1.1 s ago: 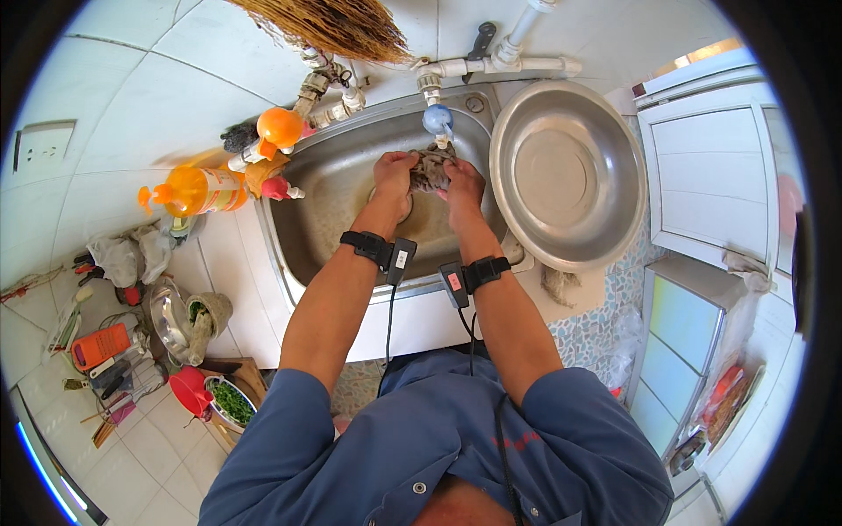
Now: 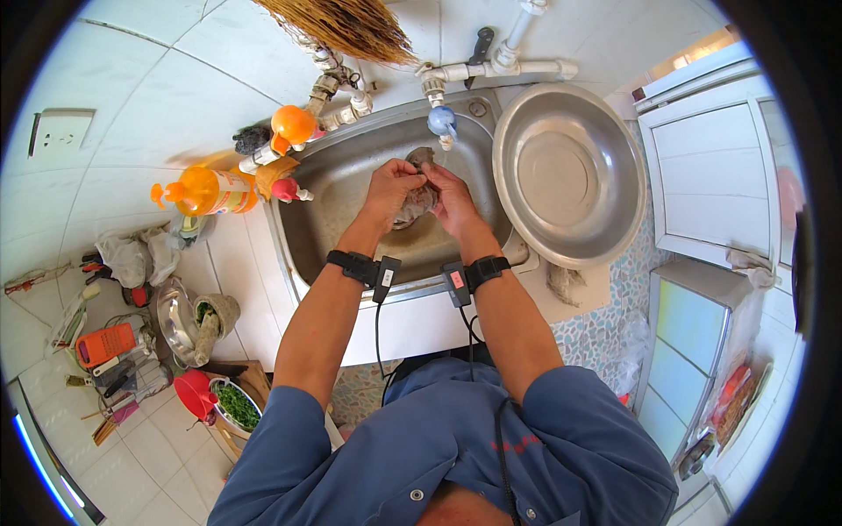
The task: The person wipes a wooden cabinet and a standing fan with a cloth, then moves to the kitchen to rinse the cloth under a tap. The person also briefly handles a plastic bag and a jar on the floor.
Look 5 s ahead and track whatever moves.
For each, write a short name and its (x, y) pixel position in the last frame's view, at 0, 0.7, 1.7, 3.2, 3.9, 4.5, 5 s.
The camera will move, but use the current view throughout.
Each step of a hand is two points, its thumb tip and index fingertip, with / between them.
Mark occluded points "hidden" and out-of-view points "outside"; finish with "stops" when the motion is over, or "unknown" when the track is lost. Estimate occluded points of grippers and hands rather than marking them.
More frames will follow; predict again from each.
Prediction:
gray-brown cloth: (417, 192) (413, 187) (426, 177) (432, 174) (435, 174) (434, 182) (434, 189)
left hand: (418, 167)/(415, 170) (397, 165)/(404, 167) (413, 156)/(420, 159) (412, 158)/(424, 151) (420, 149)/(439, 166) (430, 154)/(429, 167) (426, 144)/(444, 168)
right hand: (434, 166)/(426, 163) (464, 163)/(457, 163) (468, 160)/(458, 161) (448, 151)/(441, 154) (434, 150)/(431, 149) (448, 146)/(438, 154) (436, 156)/(432, 153)

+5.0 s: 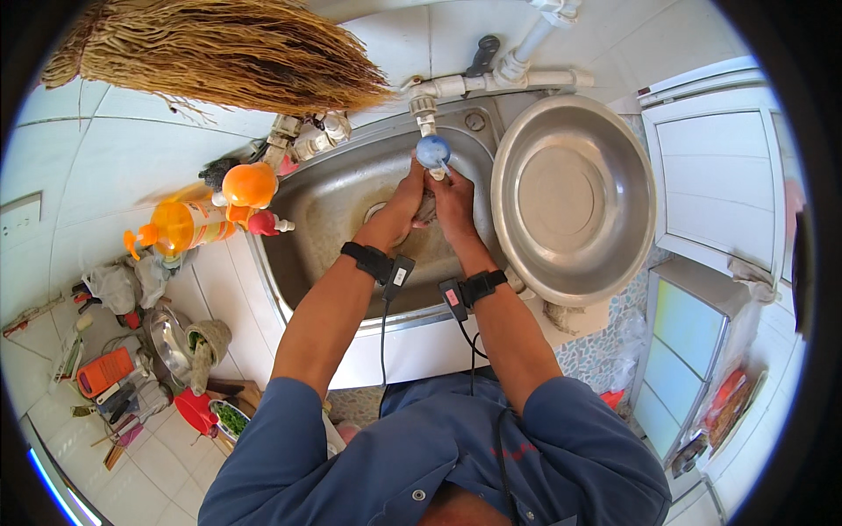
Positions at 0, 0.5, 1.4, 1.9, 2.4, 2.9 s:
gray-brown cloth: (426, 206) (431, 199) (440, 186) (428, 198) (430, 190) (426, 187)
left hand: (417, 157)/(437, 181) (435, 172)/(425, 169) (408, 174)/(418, 173) (386, 169)/(403, 163) (393, 176)/(407, 175) (393, 173)/(398, 159)
right hand: (428, 171)/(424, 166) (440, 159)/(434, 155) (424, 202)/(439, 169) (450, 190)/(452, 183) (449, 191)/(450, 160) (436, 198)/(449, 170)

